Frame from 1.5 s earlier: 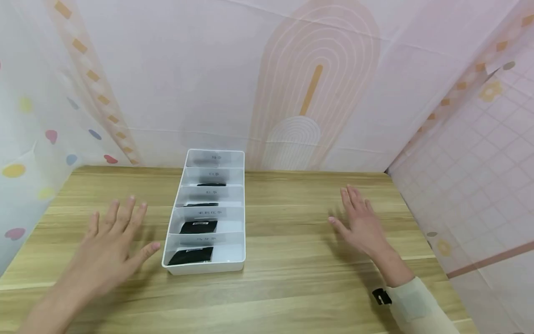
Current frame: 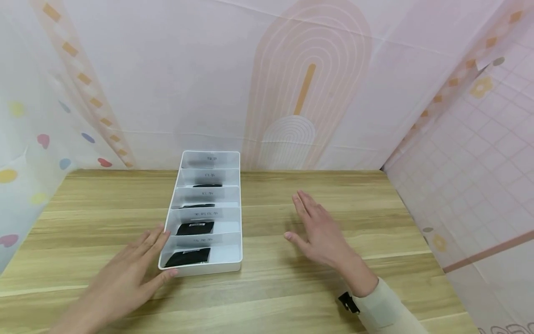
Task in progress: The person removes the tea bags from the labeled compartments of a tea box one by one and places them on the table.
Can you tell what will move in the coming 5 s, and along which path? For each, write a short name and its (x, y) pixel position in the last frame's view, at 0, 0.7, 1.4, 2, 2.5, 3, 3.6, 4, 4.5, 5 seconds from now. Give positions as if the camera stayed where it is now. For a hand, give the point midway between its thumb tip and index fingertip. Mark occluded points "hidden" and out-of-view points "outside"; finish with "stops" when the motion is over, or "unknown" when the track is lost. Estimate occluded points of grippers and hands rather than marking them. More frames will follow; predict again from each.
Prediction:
black tea bag with yellow label: (188, 257) (188, 257) (188, 257) (188, 257) (188, 257) (185, 258) (186, 263) (188, 261) (199, 249) (210, 232)
right hand: (277, 212) (250, 223) (216, 237) (191, 255) (186, 261) (187, 263) (188, 265) (191, 258) (198, 241) (210, 223)

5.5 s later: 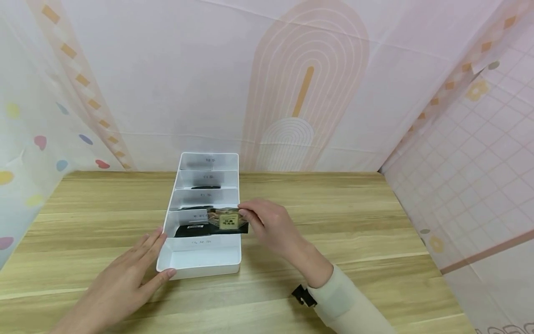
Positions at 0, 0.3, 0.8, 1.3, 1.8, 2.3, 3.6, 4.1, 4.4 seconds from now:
black tea bag with yellow label: (228, 221) (240, 216) (257, 210) (267, 209) stops
right hand: (228, 209) (240, 206) (257, 199) (266, 197) (265, 196) (262, 195) (260, 196) (264, 195) (267, 192)

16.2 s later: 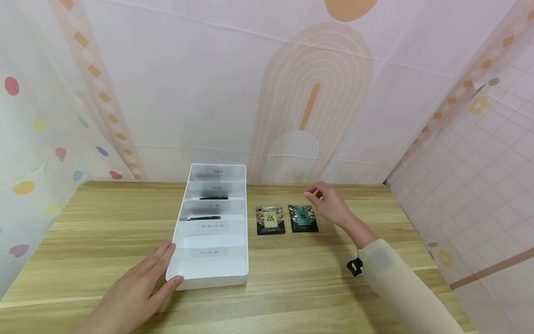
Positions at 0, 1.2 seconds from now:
right hand: (292, 194) (254, 197)

